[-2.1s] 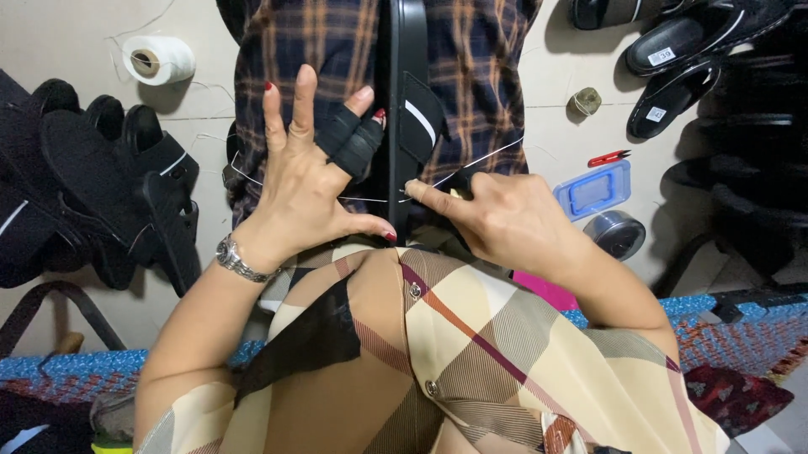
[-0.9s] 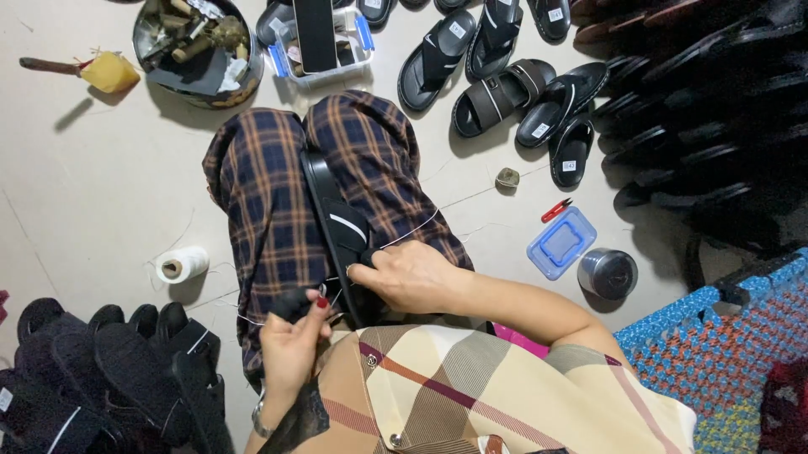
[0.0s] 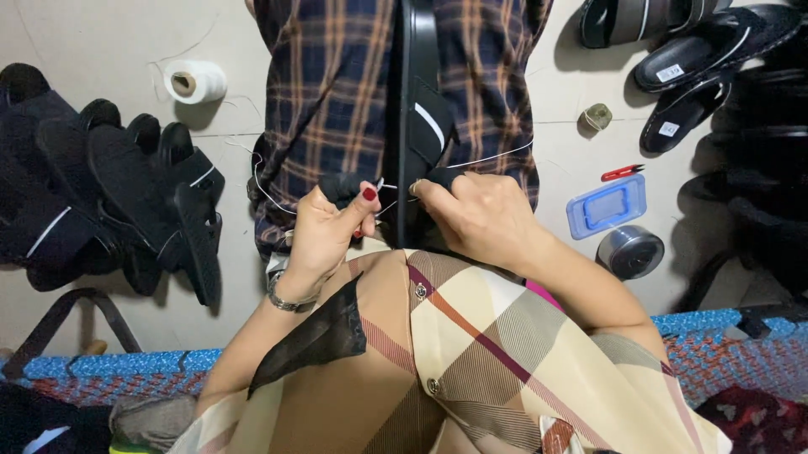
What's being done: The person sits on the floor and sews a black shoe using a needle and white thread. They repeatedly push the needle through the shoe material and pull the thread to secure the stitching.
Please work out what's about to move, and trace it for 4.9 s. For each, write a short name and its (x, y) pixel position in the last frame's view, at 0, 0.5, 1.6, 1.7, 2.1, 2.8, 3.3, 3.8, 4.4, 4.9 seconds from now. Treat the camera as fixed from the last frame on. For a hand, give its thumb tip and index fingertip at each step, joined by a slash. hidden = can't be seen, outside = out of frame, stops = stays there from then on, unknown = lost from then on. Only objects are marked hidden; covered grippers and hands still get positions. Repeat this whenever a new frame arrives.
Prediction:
wooden-handled sewing awl: (432, 188) (520, 211) hidden hidden (524, 170) (480, 181) (471, 180) (459, 183) (437, 175) (539, 224)
white thread strand: (391, 195) (431, 190) (422, 192) (421, 193) (430, 190) (408, 195) (403, 186) (403, 186) (395, 187) (429, 188)
left hand: (376, 188)/(377, 198) (409, 221)/(374, 166) (210, 156)/(176, 172) (240, 170)/(217, 176) (373, 222)/(393, 215) (267, 163)/(222, 143) (408, 238)/(395, 102) (416, 237)/(408, 114) (373, 207)/(375, 190) (415, 216)/(370, 156)
right hand: (429, 203)/(417, 189) (521, 241)/(499, 205) unknown

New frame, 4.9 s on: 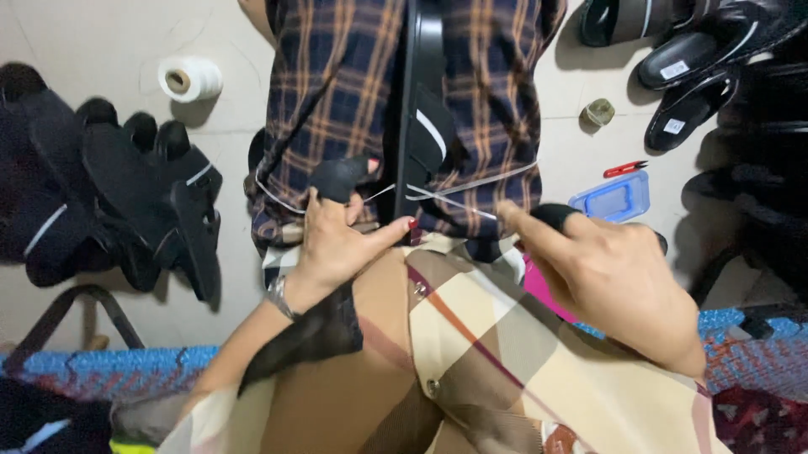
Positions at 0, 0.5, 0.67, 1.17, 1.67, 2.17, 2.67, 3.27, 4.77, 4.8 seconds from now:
black sandal with white stripe: (423, 126) (423, 126) (418, 117) (406, 123) (406, 123) (406, 123) (406, 123) (415, 118) (424, 121) (421, 121)
wooden-handled sewing awl: (537, 230) (515, 208) (463, 214) (443, 205) (751, 169) (510, 143) (504, 166) (463, 173) (499, 183) (502, 185)
white thread strand: (423, 193) (430, 196) (426, 190) (415, 184) (422, 189) (418, 187) (393, 189) (408, 181) (414, 181) (415, 182)
left hand: (409, 220)/(363, 160) (427, 230)/(393, 137) (411, 233)/(389, 148) (362, 193)/(356, 163) (272, 161)/(232, 127) (380, 200)/(329, 207) (203, 152)/(168, 165) (413, 229)/(394, 93) (407, 225)/(365, 147) (411, 226)/(370, 144)
right hand: (530, 246)/(499, 207) (478, 230)/(468, 212) (463, 212)/(460, 204) (443, 212)/(448, 202) (750, 143)/(743, 101) (487, 154)/(476, 164) (516, 185)/(477, 139) (472, 187)/(430, 163) (435, 207)/(452, 179) (446, 210)/(458, 180)

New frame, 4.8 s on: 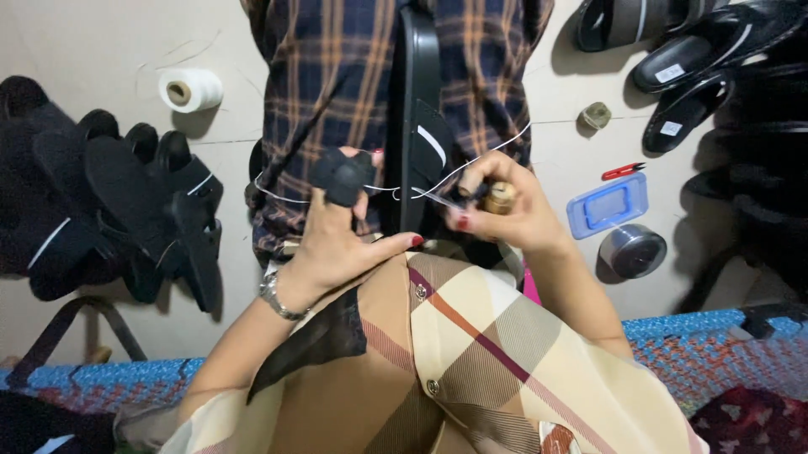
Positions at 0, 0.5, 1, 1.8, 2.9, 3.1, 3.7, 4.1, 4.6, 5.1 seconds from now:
black sandal with white stripe: (420, 131) (419, 131) (419, 131) (419, 131) (419, 126) (421, 118) (418, 124) (426, 129) (444, 138) (428, 120)
wooden-handled sewing awl: (500, 195) (458, 207) (561, 165) (590, 115) (453, 178) (465, 169) (440, 170) (443, 175) (482, 197) (488, 187)
white thread strand: (414, 192) (418, 186) (421, 189) (410, 183) (399, 184) (396, 175) (396, 182) (403, 182) (416, 189) (428, 172)
left hand: (410, 234)/(369, 154) (382, 208)/(363, 168) (346, 197)/(324, 183) (275, 234)/(260, 250) (401, 217)/(372, 145) (350, 198)/(339, 184) (388, 192)/(386, 174) (386, 182)/(383, 166) (431, 213)/(402, 179) (413, 215)/(368, 170)
right hand: (445, 220)/(457, 190) (480, 178)/(465, 155) (623, 174)/(600, 132) (543, 122)/(541, 96) (454, 192)/(448, 141) (483, 191)/(512, 144) (443, 185)/(438, 167) (449, 185)/(441, 173) (504, 210)/(465, 187) (449, 191)/(453, 172)

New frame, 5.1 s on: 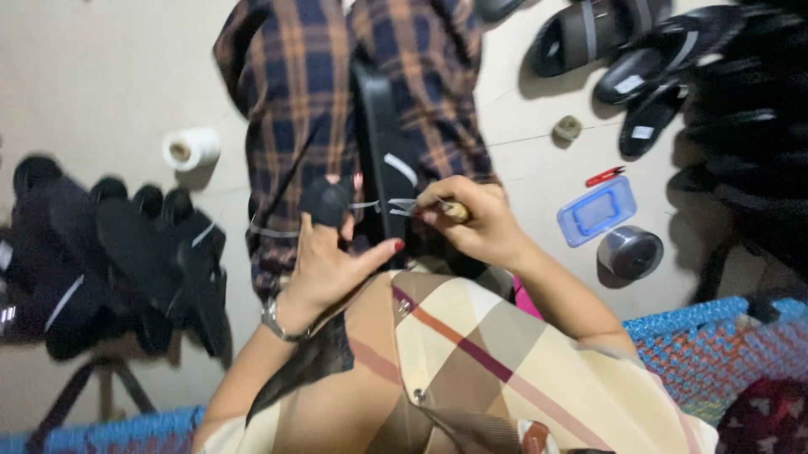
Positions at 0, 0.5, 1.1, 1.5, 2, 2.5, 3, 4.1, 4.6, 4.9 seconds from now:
wooden-handled sewing awl: (452, 211) (415, 208) (579, 156) (541, 182) (487, 155) (464, 196) (427, 205) (416, 193) (405, 193) (405, 193)
white thread strand: (396, 206) (388, 213) (385, 207) (385, 210) (388, 210) (381, 211) (367, 209) (374, 217) (360, 209) (368, 204)
left hand: (389, 245)/(342, 211) (396, 251)/(372, 189) (279, 215)/(256, 214) (322, 226)/(299, 249) (365, 238)/(324, 251) (223, 207)/(179, 194) (386, 252)/(356, 135) (315, 287)/(327, 276) (304, 255)/(316, 246) (360, 221)/(357, 200)
right hand: (419, 219)/(418, 202) (426, 221)/(434, 207) (606, 145)/(603, 138) (576, 181)/(565, 148) (461, 162)/(459, 171) (481, 199)/(439, 168) (445, 211)/(392, 193) (415, 208)/(417, 193) (406, 208)/(404, 193) (407, 208)/(403, 192)

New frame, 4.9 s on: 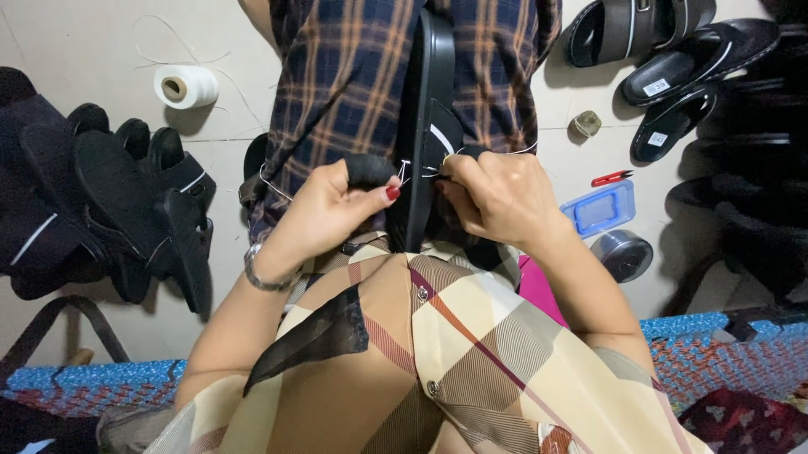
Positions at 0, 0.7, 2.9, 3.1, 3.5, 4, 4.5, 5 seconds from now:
black sandal with white stripe: (428, 134) (427, 133) (427, 129) (427, 129) (424, 130) (428, 120) (426, 116) (432, 126)
wooden-handled sewing awl: (448, 169) (492, 189) (598, 100) (587, 126) (482, 167) (479, 158) (447, 156) (454, 159)
white thread strand: (404, 174) (418, 174) (378, 165) (381, 167) (388, 172) (401, 168) (401, 168) (411, 169)
left hand: (394, 192)/(393, 168) (410, 209)/(378, 147) (23, 244)/outside unknown
right hand: (446, 186)/(447, 168) (450, 197)/(462, 179) (570, 115)/(582, 66) (562, 142)/(563, 90) (481, 179)/(445, 154) (496, 175)/(443, 144) (451, 164)/(460, 153) (455, 173)/(453, 153)

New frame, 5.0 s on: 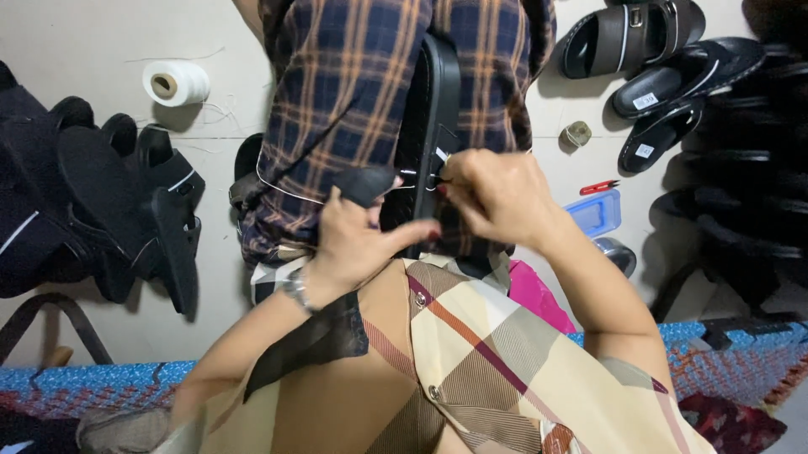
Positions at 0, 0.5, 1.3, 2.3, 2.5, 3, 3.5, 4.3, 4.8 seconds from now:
black sandal with white stripe: (429, 146) (421, 140) (416, 129) (423, 143) (421, 148) (424, 144) stops
wooden-handled sewing awl: (449, 178) (485, 190) (420, 164) (507, 208) (487, 195) (462, 207) (527, 187) (541, 136) (484, 173)
white thread strand: (407, 184) (399, 186) (384, 180) (423, 184) (419, 188) (427, 183) (423, 178) (425, 175) (404, 181)
left hand: (424, 234)/(391, 179) (323, 163)/(316, 154) (405, 225)/(389, 121) (387, 219)/(348, 164) (418, 226)/(394, 160) (385, 206)/(372, 175) (358, 188)/(336, 160) (350, 251)/(334, 260) (399, 228)/(390, 87)
right hand: (450, 191)/(449, 172) (483, 203)/(451, 177) (427, 189)/(430, 163) (463, 216)/(473, 185) (447, 205)/(459, 182) (480, 182)/(473, 167) (515, 174)/(511, 146) (498, 134)/(505, 123) (473, 184)/(448, 161)

